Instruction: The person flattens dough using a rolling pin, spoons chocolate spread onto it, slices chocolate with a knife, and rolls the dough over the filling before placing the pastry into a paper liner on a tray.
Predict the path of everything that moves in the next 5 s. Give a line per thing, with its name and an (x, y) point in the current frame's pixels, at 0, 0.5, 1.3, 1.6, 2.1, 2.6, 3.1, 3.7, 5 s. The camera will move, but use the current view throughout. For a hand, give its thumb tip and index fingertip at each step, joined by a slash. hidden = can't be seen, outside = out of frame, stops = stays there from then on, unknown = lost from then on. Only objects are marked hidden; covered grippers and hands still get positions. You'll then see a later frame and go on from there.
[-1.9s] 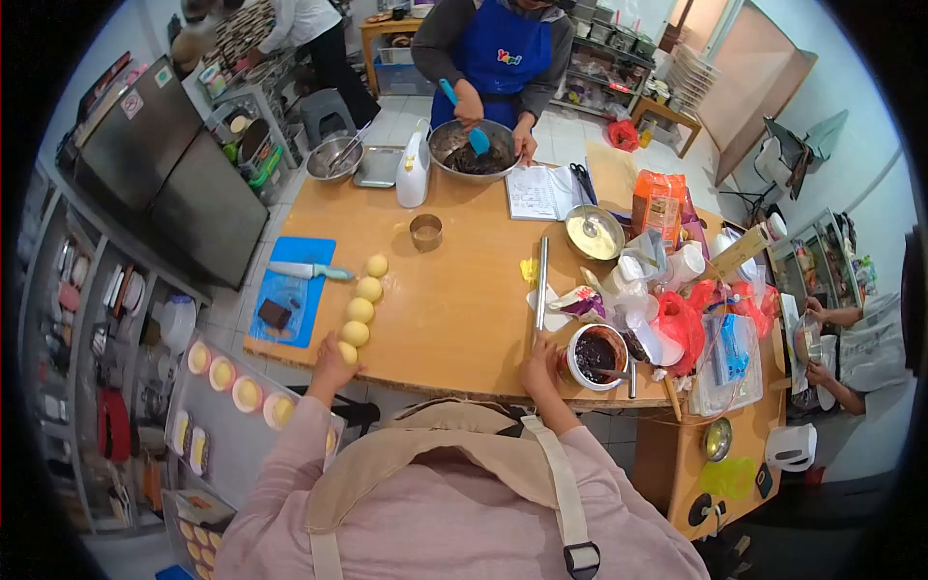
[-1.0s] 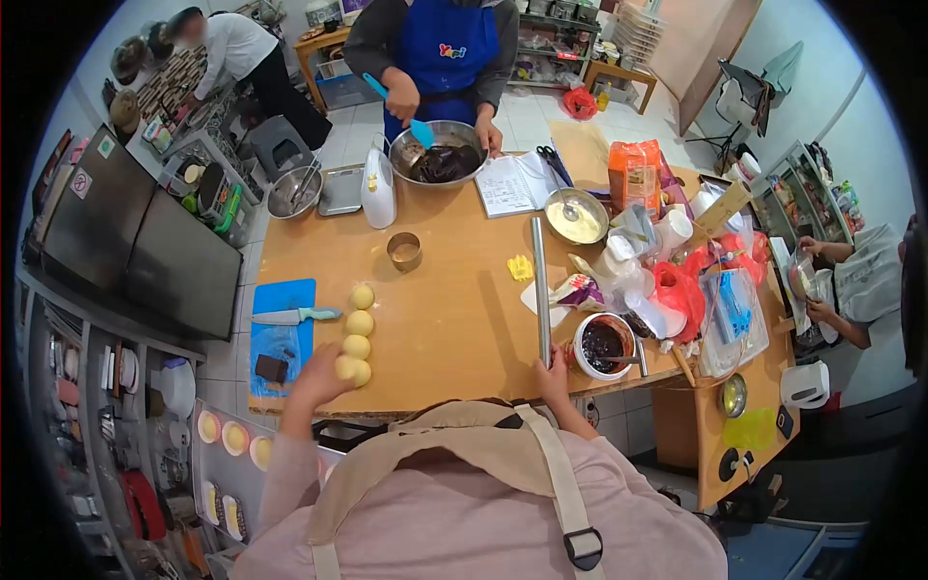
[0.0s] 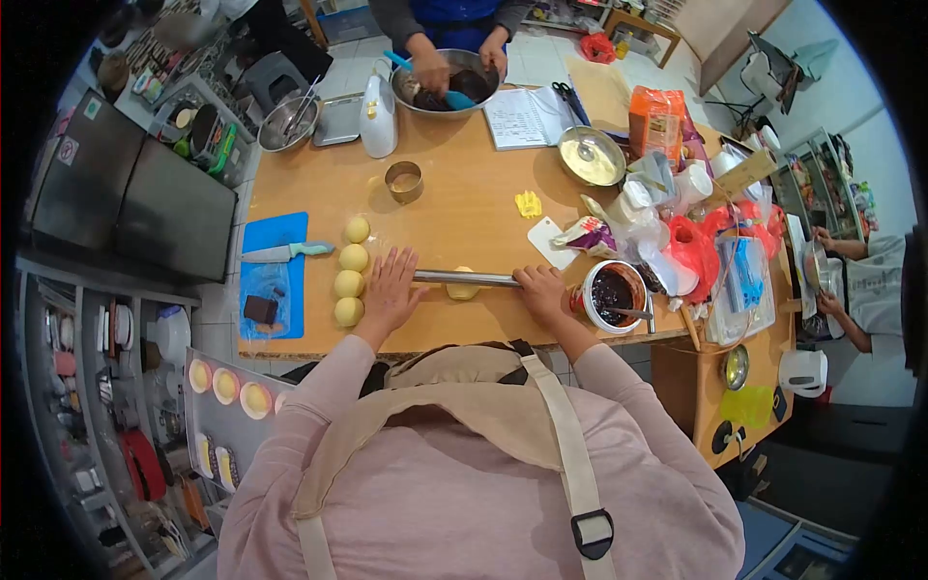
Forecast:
steel rolling pin: (464, 277) (461, 277) (467, 301) (469, 316) (471, 296) (466, 259) (469, 248) (473, 275) (482, 326)
left hand: (427, 288)/(415, 252) (425, 262)/(411, 233) (432, 294)/(417, 263) (435, 330)/(421, 295) (433, 317)/(423, 283) (423, 240)/(409, 208) (432, 244)/(421, 214) (434, 288)/(421, 258) (443, 348)/(438, 307)
right hand: (518, 290)/(518, 278) (495, 262)/(507, 236) (495, 292)/(508, 261) (501, 323)/(504, 292) (502, 302)/(505, 280) (493, 239)/(504, 209) (491, 252)/(502, 228) (500, 276)/(512, 264) (517, 331)/(511, 316)

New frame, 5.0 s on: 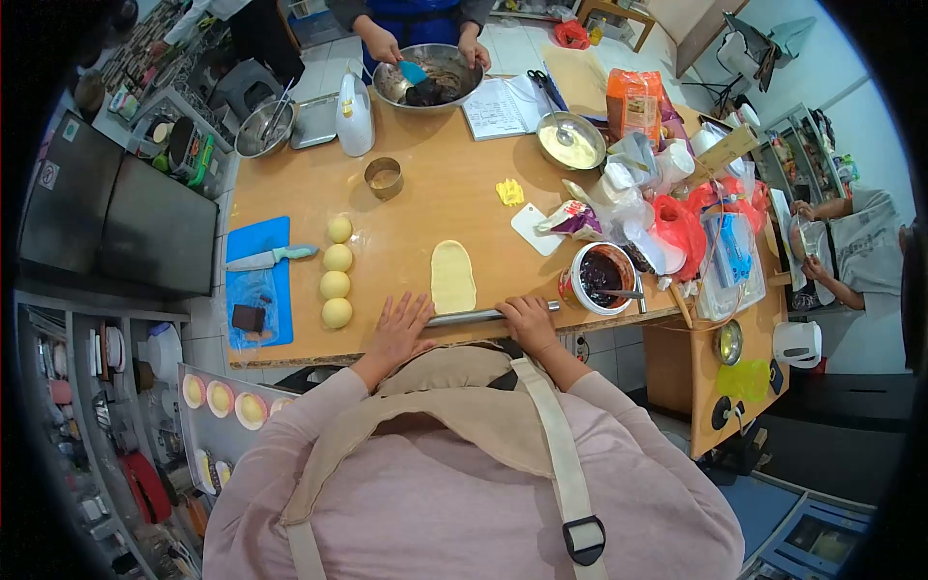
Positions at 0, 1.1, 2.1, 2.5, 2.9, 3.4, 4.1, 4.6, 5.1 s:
pale yellow dough piece: (452, 278) (455, 287) (453, 278) (444, 173) (446, 238) (447, 245) stops
steel rolling pin: (471, 316) (533, 215) (519, 228) stops
left hand: (434, 341)/(426, 301) (448, 259)/(446, 249) (435, 268)/(436, 259) (431, 195)/(428, 191) (437, 276)/(436, 273) (443, 311)/(438, 282) (446, 323)/(437, 285) (442, 323)/(436, 284) (437, 329)/(436, 287)
right hand: (507, 320)/(501, 305) (509, 269)/(523, 234) (469, 264)/(463, 257) (463, 200)/(460, 191) (467, 273)/(464, 269) (469, 299)/(464, 280) (461, 307)/(463, 287) (455, 311)/(455, 293) (450, 317)/(449, 298)

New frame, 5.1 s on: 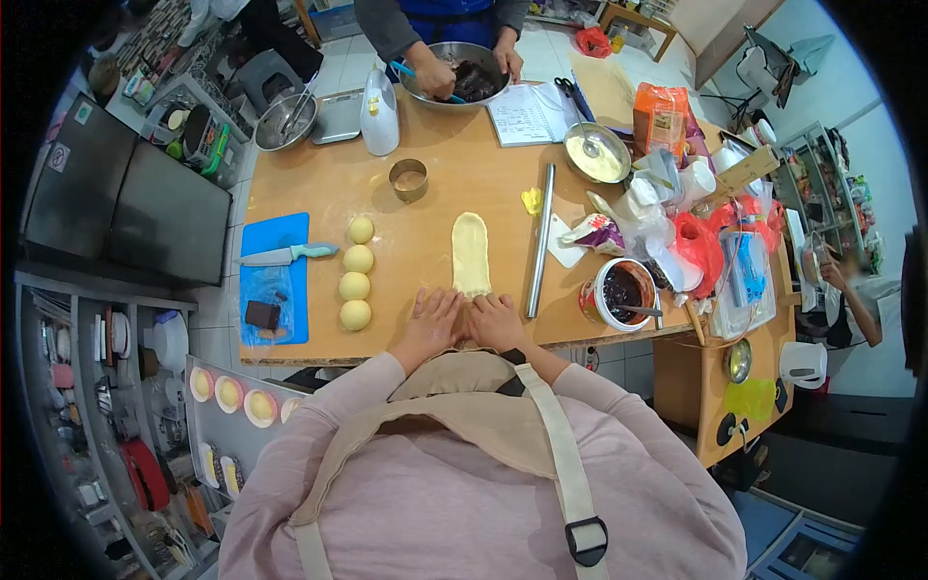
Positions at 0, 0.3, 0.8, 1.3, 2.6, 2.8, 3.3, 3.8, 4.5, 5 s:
left hand: (456, 336)/(459, 294) (459, 339)/(458, 297) (463, 342)/(460, 299) (457, 342)/(457, 302) (460, 236)/(456, 216) (461, 229)/(457, 216) (453, 211)/(454, 202) (474, 243)/(465, 203) (474, 236)/(463, 196) (473, 235)/(459, 194)
right hand: (471, 324)/(471, 306) (476, 327)/(475, 306) (475, 326)/(478, 303) (468, 324)/(466, 305) (485, 229)/(485, 217) (473, 226)/(474, 215) (481, 212)/(484, 204) (470, 237)/(478, 203) (471, 230)/(479, 197) (474, 228)/(487, 195)

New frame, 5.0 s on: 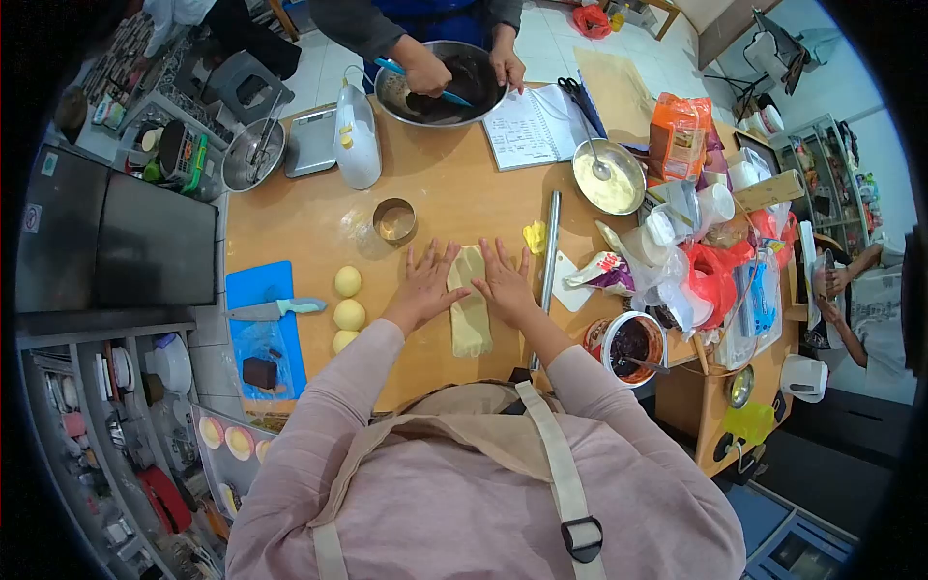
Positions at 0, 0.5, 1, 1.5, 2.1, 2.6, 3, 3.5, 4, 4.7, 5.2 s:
metal spoon: (647, 365) (647, 365) (647, 365) (647, 365) (647, 365) (647, 365) (651, 362) (628, 356) (660, 358) (650, 357) (631, 371)
right hand: (472, 281)/(485, 240) (469, 309)/(481, 265) (472, 344)/(485, 302) (476, 365)/(491, 323) (486, 381)/(490, 350) (599, 390)/(620, 372) (659, 362)/(668, 360) (638, 361)/(636, 357) (674, 385)/(675, 379) (671, 378)/(667, 371) (648, 396)/(640, 397)

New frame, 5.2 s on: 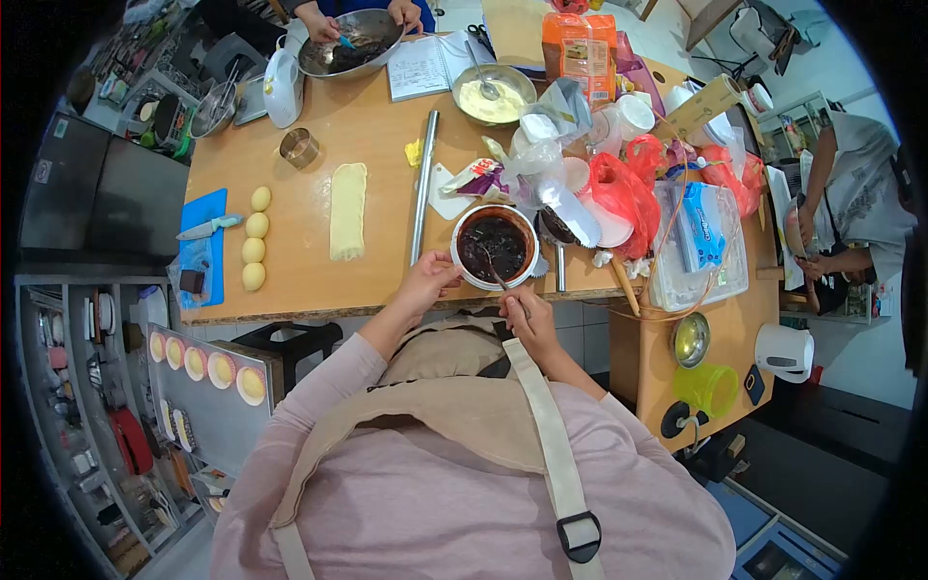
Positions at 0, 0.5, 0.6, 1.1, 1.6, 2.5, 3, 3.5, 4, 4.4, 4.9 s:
metal spoon: (496, 274) (503, 279) (507, 277) (522, 274) (513, 276) (521, 263) (502, 275) (502, 281) (505, 272) (504, 286) (497, 270)
right hand: (509, 298)/(502, 302) (536, 292)/(529, 300) (546, 290)/(539, 295) (529, 321)/(529, 315) (526, 321)/(525, 313) (536, 301)/(533, 295) (522, 303)/(516, 307) (522, 299)/(515, 309) (531, 292)/(522, 300) (522, 305)/(513, 314) (519, 295)/(509, 304)

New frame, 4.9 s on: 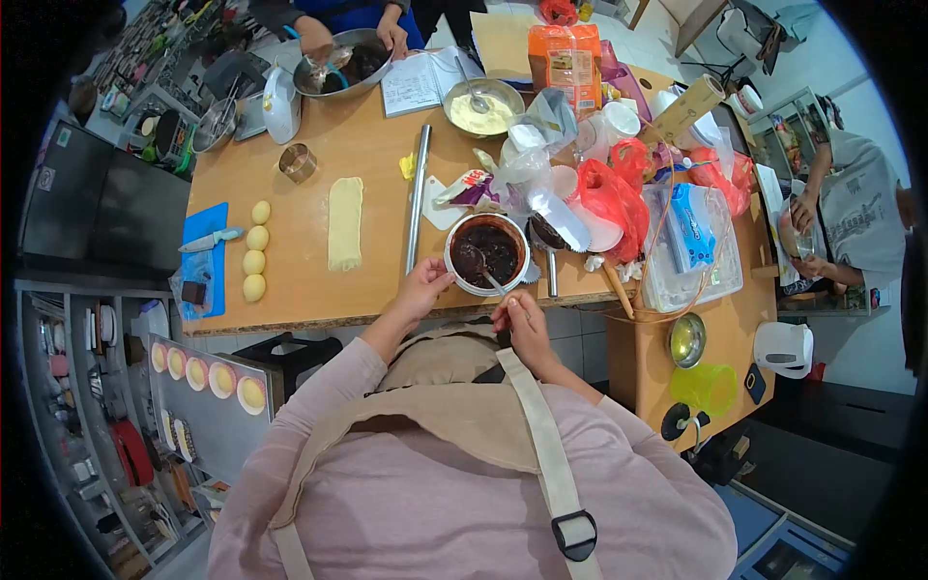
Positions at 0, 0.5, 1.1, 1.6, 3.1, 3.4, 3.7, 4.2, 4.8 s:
metal spoon: (490, 277) (485, 270) (362, 195) (357, 190) (354, 189) (353, 184) (368, 153) (488, 276) hidden
left hand: (454, 275)/(451, 268) (457, 274)/(450, 266) (326, 292)/(313, 271) (306, 307)/(298, 276) (306, 307)/(299, 272) (305, 308)/(299, 273) (310, 301)/(301, 268) (327, 297)/(312, 270) (206, 331)/(183, 319)
right hand: (511, 299)/(501, 308) (526, 296)/(515, 300) (397, 203)/(383, 201) (384, 193)/(377, 193) (380, 191)/(375, 190) (378, 186)/(373, 186) (418, 159)/(399, 160) (488, 291)/(503, 247) (256, 288)/(249, 278)

